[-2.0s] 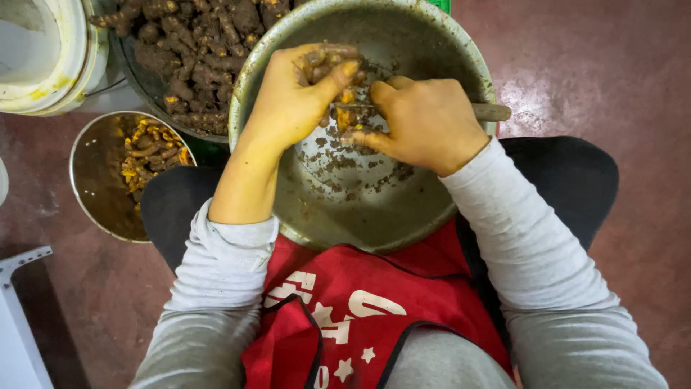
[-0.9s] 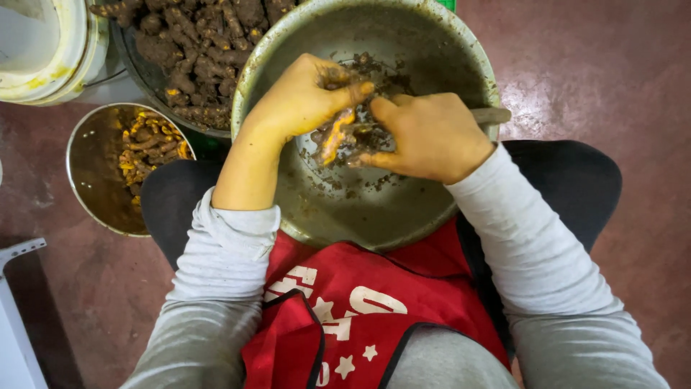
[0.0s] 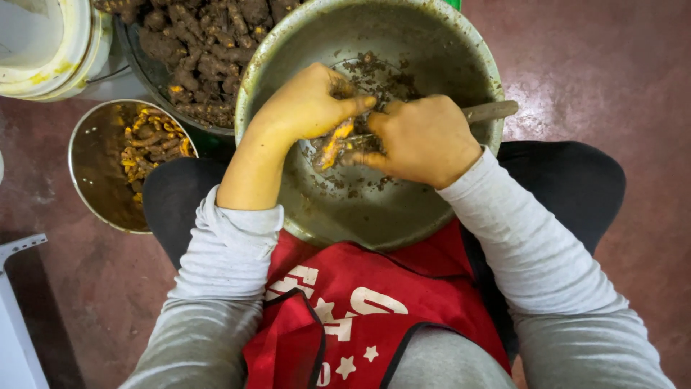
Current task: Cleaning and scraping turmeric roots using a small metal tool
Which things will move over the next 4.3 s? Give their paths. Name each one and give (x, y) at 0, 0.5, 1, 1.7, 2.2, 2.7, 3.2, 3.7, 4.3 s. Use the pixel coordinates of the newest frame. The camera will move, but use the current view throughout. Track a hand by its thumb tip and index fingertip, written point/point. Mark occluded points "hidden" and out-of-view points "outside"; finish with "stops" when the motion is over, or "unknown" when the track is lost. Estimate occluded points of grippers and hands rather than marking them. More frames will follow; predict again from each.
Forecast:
knobby turmeric root: (337, 136) (338, 99) (344, 65) (343, 76) (352, 77) stops
small knife with wooden handle: (423, 124) (435, 127) (408, 102) (398, 99) (395, 95) (389, 103) (384, 105) (388, 102) (393, 99)
left hand: (373, 101)/(351, 120) (352, 45)/(344, 65) (309, 21)/(350, 20) (314, 31)/(337, 39) (325, 41)/(335, 43) (327, 43)/(339, 39) (319, 42)/(330, 37) stops
right hand: (348, 163)/(380, 125) (356, 137)/(398, 132) (381, 102)/(399, 95) (354, 101)/(387, 86) (362, 94)/(388, 107) (359, 99)/(379, 98) (361, 104)/(385, 113) (355, 96)/(377, 110) (357, 94)/(371, 91)

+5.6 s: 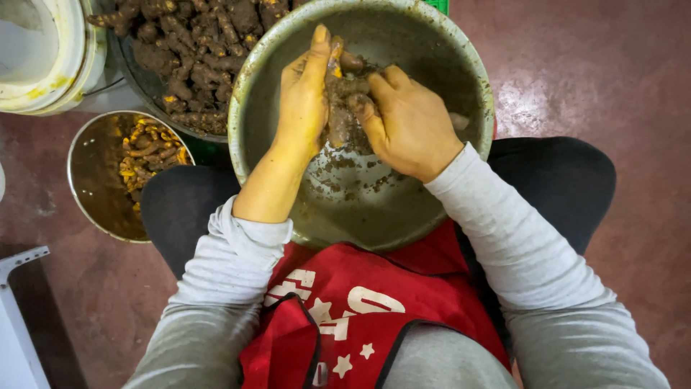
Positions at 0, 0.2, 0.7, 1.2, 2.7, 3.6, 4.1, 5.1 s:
knobby turmeric root: (343, 103) (339, 104) (337, 97) (331, 92) (326, 91) (330, 145) (329, 130) (338, 108)
small knife with wooden handle: (397, 105) (387, 114) (382, 112) (381, 112) (408, 103) (405, 132) (410, 125) (402, 116)
left hand: (323, 34)/(353, 61) (326, 38)/(350, 74) (319, 31)/(348, 69) (312, 23)/(332, 61) (316, 25)/(333, 56) (373, 88)/(348, 118) (362, 71)/(339, 102) (337, 37)/(351, 83)
right hand: (365, 107)/(372, 100) (346, 116)/(368, 127) (379, 121)/(379, 111) (358, 115)/(372, 112) (387, 113)/(398, 106) (349, 176)/(377, 131) (355, 156)/(385, 133) (361, 124)/(380, 106)

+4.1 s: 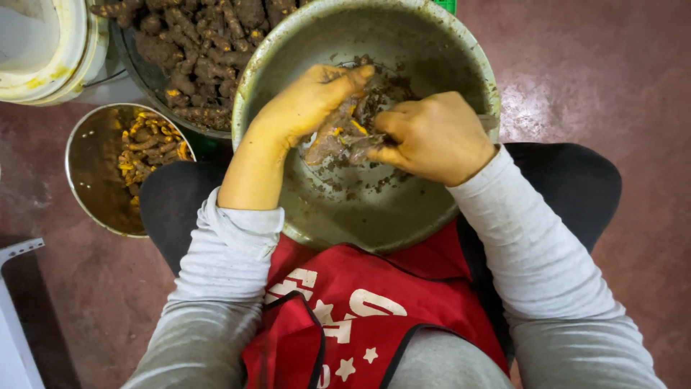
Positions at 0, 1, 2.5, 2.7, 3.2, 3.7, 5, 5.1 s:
knobby turmeric root: (338, 130) (348, 108) (357, 89) (362, 82) (351, 78) (366, 86) (377, 90) (371, 85)
small knife with wooden handle: (419, 128) (412, 118) (405, 103) (408, 124) (419, 104) (433, 116) (443, 131) (432, 129)
left hand: (374, 71)/(349, 102) (351, 36)/(362, 83) (342, 38)/(369, 40) (316, 40)/(375, 41) (303, 19)/(382, 42) (360, 46)/(389, 54) (379, 54)/(367, 106) (367, 45)/(364, 101)
right hand: (363, 156)/(393, 135) (370, 124)/(390, 107) (380, 84)/(378, 89) (390, 71)/(382, 109) (382, 99)/(405, 85) (363, 131)/(409, 88) (361, 135)/(403, 119) (363, 138)/(405, 129)

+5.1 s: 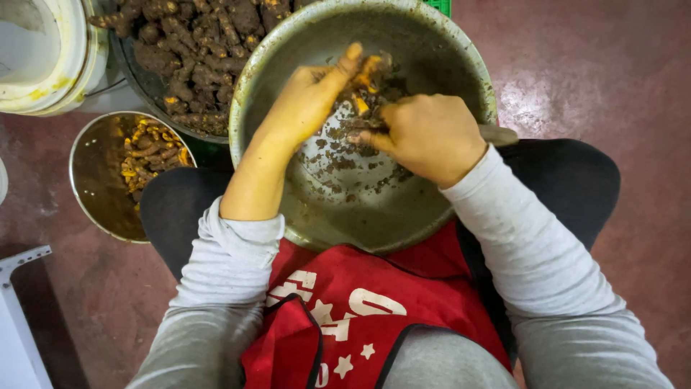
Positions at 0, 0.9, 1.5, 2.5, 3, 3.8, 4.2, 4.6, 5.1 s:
knobby turmeric root: (363, 88) (347, 95) (348, 91) (347, 73) (348, 69) (362, 68) (363, 64) (363, 64) (346, 72)
small knife with wooden handle: (426, 129) (411, 121) (407, 118) (400, 98) (397, 87) (401, 77) (400, 73) (403, 78) (399, 104)
left hand: (356, 48)/(357, 103) (326, 55)/(360, 85) (322, 51)/(346, 72) (321, 43)/(356, 73) (327, 46)/(366, 61) (337, 61)/(377, 57) (336, 68)/(342, 51) (335, 64)/(373, 49) (327, 48)/(349, 52)
right hand: (358, 140)/(400, 129) (345, 153)/(398, 108) (346, 131)/(394, 121) (364, 99)/(398, 77) (361, 82)/(399, 61) (367, 76)/(394, 57) (370, 76)/(406, 54) (371, 73)/(401, 70) (376, 102)/(391, 93)

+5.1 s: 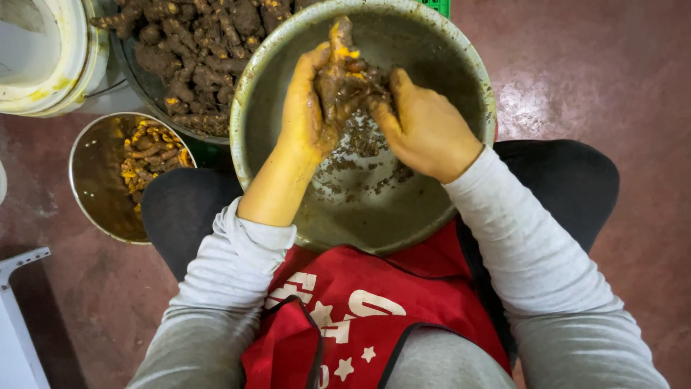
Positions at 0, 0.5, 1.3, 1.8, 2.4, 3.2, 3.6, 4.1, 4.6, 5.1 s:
knobby turmeric root: (344, 73) (349, 75) (350, 73) (348, 73) (340, 72) (348, 64) (351, 64) (318, 85) (335, 131) (337, 140)
small knife with wooden handle: (397, 105) (380, 111) (379, 120) (381, 110) (386, 112) (382, 133) (376, 146) (401, 123) (376, 136) (376, 133)
left hand: (326, 50)/(347, 54) (334, 61)/(360, 51) (336, 58)/(352, 53) (337, 54)/(359, 44) (325, 49)/(356, 58) (349, 73)/(334, 37) (345, 66)/(331, 55) (310, 119)/(316, 65) (359, 146)/(343, 129) (342, 158)/(329, 136)
right hand: (375, 103)/(389, 94) (370, 101)/(382, 76) (363, 129)/(373, 117) (365, 109)/(380, 104) (363, 121)/(377, 101) (382, 150)/(396, 105) (399, 152)/(397, 148) (416, 158)/(410, 159) (390, 158)/(396, 147) (383, 151)/(393, 134)

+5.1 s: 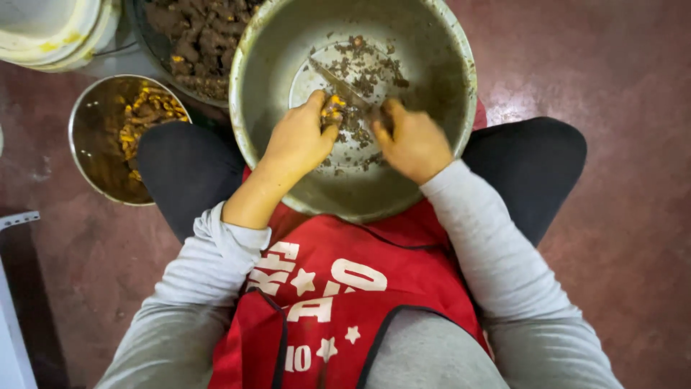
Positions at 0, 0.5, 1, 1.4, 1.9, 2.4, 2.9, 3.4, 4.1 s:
knobby turmeric root: (333, 110) (344, 101) (348, 111) (349, 110) (343, 109) (334, 100) (329, 96) (324, 88) (318, 77)
small knife with wooden handle: (369, 108) (387, 92) (373, 105) (381, 94) (370, 107) (380, 88) (369, 104) (356, 122) (351, 135)
left hand: (335, 127)/(325, 107) (340, 123)/(331, 96) (336, 124)/(334, 94) (331, 120)/(335, 94) (349, 126)/(351, 103) (305, 60)/(326, 117) (277, 52)/(319, 113) (259, 48)/(351, 88) (244, 43)/(345, 73)
right hand: (375, 125)/(385, 111) (395, 109)/(408, 104) (380, 126)/(390, 118) (389, 112)/(398, 109) (374, 128)/(385, 119) (385, 111)/(396, 107) (370, 128)/(385, 124) (364, 147)/(378, 136) (360, 160)/(374, 150)

